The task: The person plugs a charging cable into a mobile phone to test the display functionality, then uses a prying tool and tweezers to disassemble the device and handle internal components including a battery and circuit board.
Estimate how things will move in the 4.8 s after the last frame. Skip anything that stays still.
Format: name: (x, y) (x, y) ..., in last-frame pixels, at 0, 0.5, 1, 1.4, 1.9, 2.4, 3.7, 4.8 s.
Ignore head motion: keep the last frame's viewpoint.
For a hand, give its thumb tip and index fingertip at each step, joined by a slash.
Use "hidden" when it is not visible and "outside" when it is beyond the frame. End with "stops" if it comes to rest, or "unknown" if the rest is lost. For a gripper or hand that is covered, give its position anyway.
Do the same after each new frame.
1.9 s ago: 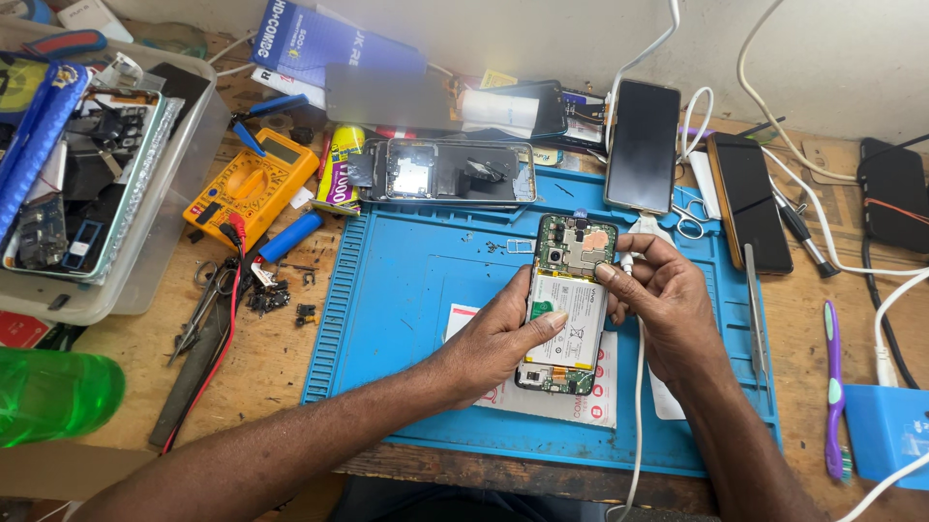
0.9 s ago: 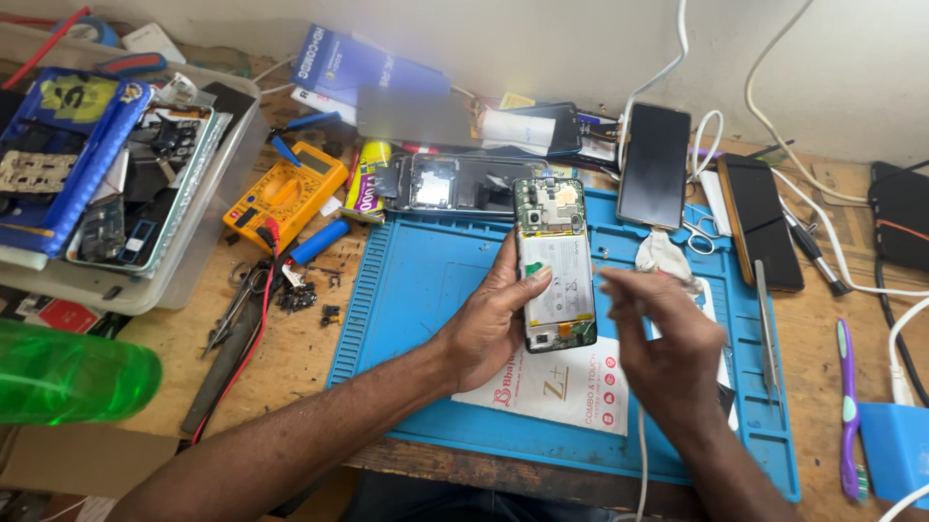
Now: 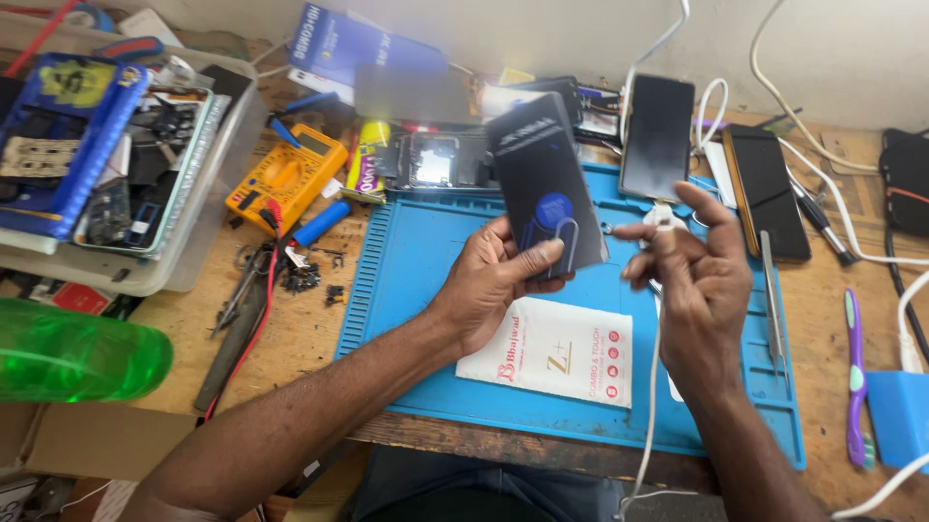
backless smartphone with JK REAL screen film: (544, 188) (516, 178) (516, 180) (511, 177) (516, 188) (518, 188) (516, 171) (585, 227)
white charging cable: (655, 362) (623, 399) (612, 395) (612, 395) (617, 393) (620, 392) (594, 400) (546, 407)
left hand: (557, 247)/(560, 234) (536, 225)/(530, 214) (538, 233)/(529, 224) (539, 235)/(529, 224) (533, 230)/(529, 229) (531, 229)/(531, 231) (549, 242)/(532, 231) (565, 272)/(553, 267)
right hand: (658, 235)/(656, 205) (570, 268)/(560, 275) (563, 271)/(556, 276) (563, 271)/(558, 277) (566, 272)/(558, 274) (566, 273)/(561, 282) (565, 272)/(553, 282) (599, 268)/(595, 247)

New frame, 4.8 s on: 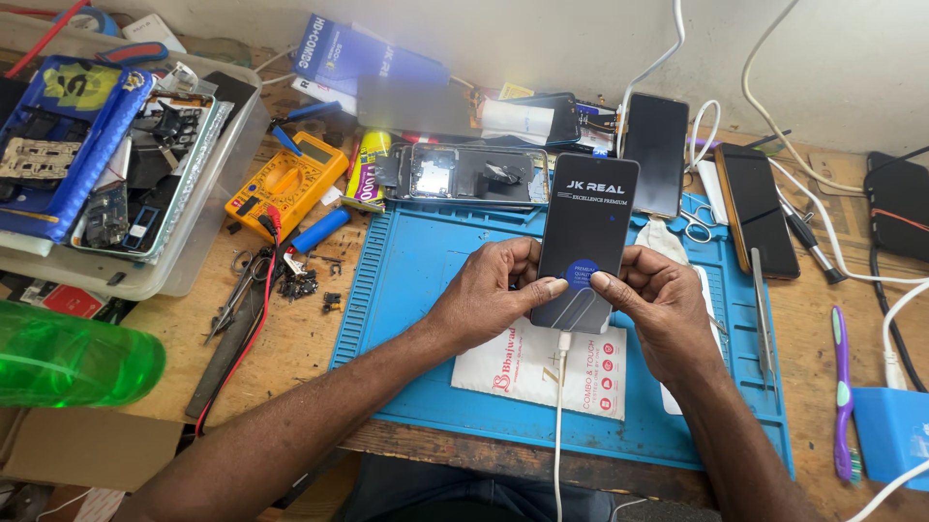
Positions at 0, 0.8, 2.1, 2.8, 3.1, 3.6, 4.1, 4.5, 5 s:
backless smartphone with JK REAL screen film: (584, 244) (583, 243) (541, 234) (553, 228) (576, 251) (569, 304) (571, 307) (564, 303) (563, 303)
left hand: (565, 288)/(552, 282) (566, 289)/(558, 281) (511, 233)/(567, 224) (556, 300)/(553, 250) (562, 331)/(572, 269) (570, 265)/(575, 265) (570, 270)/(571, 269) (564, 263)/(569, 260) (565, 268)/(568, 261)
right hand: (597, 284)/(593, 264) (594, 282)/(591, 262) (599, 275)/(606, 252) (569, 295)/(601, 236) (627, 254)/(640, 207) (593, 265)/(603, 216) (591, 272)/(601, 220) (597, 269)/(603, 226) (600, 268)/(602, 230)

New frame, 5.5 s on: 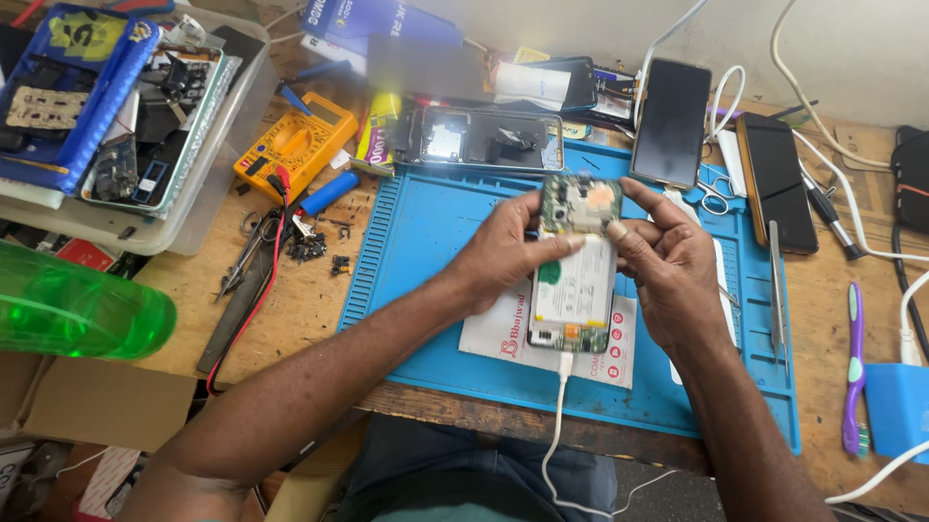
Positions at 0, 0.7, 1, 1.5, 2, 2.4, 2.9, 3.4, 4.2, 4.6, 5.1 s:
backless smartphone with JK REAL screen film: (575, 264) (566, 206) (569, 207) (566, 204) (557, 196) (560, 197) (562, 200) (544, 188) (554, 185) (551, 175) (616, 161)
left hand: (578, 239)/(582, 217) (567, 233)/(569, 208) (568, 237)/(570, 212) (565, 233)/(567, 210) (556, 214)/(558, 187) (575, 270)/(556, 177) (575, 272)/(557, 178) (559, 248)/(538, 167) (557, 246)/(537, 165) (563, 249)/(537, 158) (577, 260)/(592, 217)
right hand: (614, 236)/(622, 191) (582, 273)/(593, 215) (577, 275)/(590, 215) (578, 277)/(591, 217) (600, 266)/(605, 216) (597, 271)/(608, 215) (599, 270)/(609, 216) (597, 276)/(596, 252) (607, 275)/(586, 254) (595, 277)/(586, 245) (574, 271)/(597, 238)

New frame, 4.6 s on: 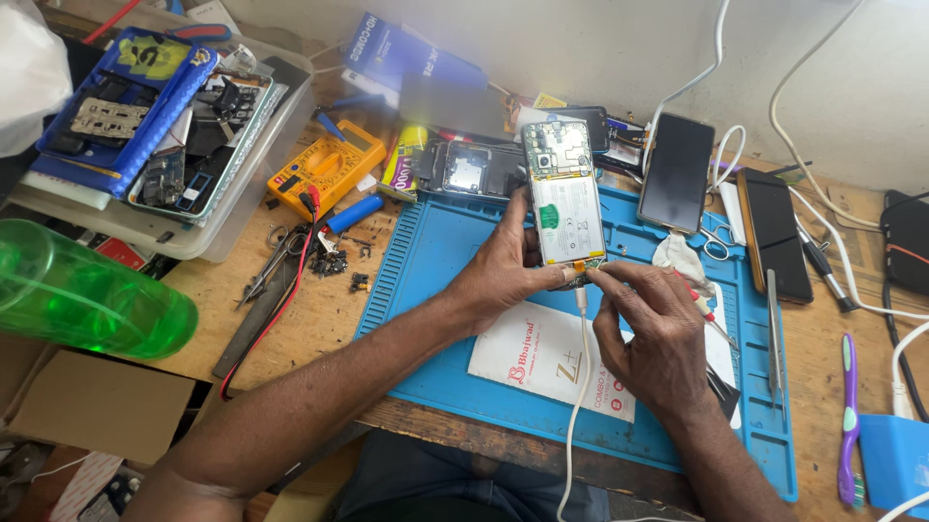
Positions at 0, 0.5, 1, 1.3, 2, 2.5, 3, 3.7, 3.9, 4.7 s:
backless smartphone with JK REAL screen film: (565, 202) (628, 193) (630, 233) (639, 220) (627, 227) (622, 238) (610, 247) (606, 252) (602, 256) (591, 265)
left hand: (574, 273)/(551, 185) (588, 285)/(603, 244) (616, 320)/(623, 284) (591, 269)/(585, 236) (587, 287)/(587, 264) (586, 294)/(583, 275) (579, 285)/(583, 270) (577, 279)/(581, 271) (575, 265)/(577, 269) (566, 271)/(567, 266)
right hand: (603, 302)/(596, 271) (583, 295)/(607, 264) (632, 263)/(651, 246) (642, 267)/(650, 235) (625, 283)/(626, 255) (620, 289)/(625, 256) (613, 296)/(616, 263) (629, 283)/(613, 264) (626, 285)/(607, 269) (612, 295)/(597, 279)

